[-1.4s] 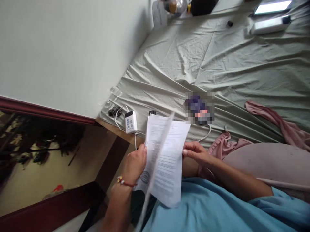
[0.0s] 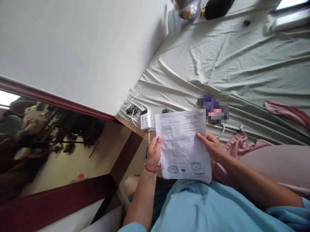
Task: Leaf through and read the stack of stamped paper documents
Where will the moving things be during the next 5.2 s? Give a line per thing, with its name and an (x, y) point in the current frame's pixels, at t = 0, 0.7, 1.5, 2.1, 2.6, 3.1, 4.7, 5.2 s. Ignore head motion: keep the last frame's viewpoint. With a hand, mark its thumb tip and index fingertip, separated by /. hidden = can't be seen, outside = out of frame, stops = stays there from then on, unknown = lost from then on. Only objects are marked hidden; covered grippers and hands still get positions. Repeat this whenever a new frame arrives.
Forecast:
stack of stamped white paper documents: (183, 146) (183, 151) (184, 153) (184, 151) (186, 153) (190, 150) (180, 148) (187, 144)
left hand: (161, 137)/(165, 135) (158, 131)/(158, 119) (156, 127)/(160, 122) (159, 127)/(162, 128) (165, 130)/(164, 134) (161, 129)/(164, 132) unknown
right hand: (196, 135)/(192, 140) (194, 138)/(192, 143) (195, 136)/(193, 140) (196, 134)/(194, 138) (197, 136)/(200, 143) (201, 132)/(204, 140) (199, 137)/(197, 143) (201, 130)/(200, 136)

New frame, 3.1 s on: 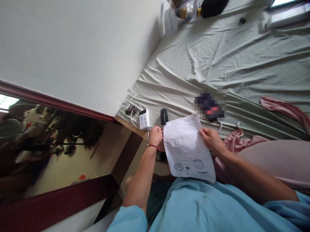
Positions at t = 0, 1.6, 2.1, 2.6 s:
stack of stamped white paper documents: (188, 148) (178, 146) (185, 142) (181, 141)
right hand: (199, 131)/(202, 138) (196, 135)/(194, 141) (198, 128)/(198, 134) (197, 131)/(200, 138)

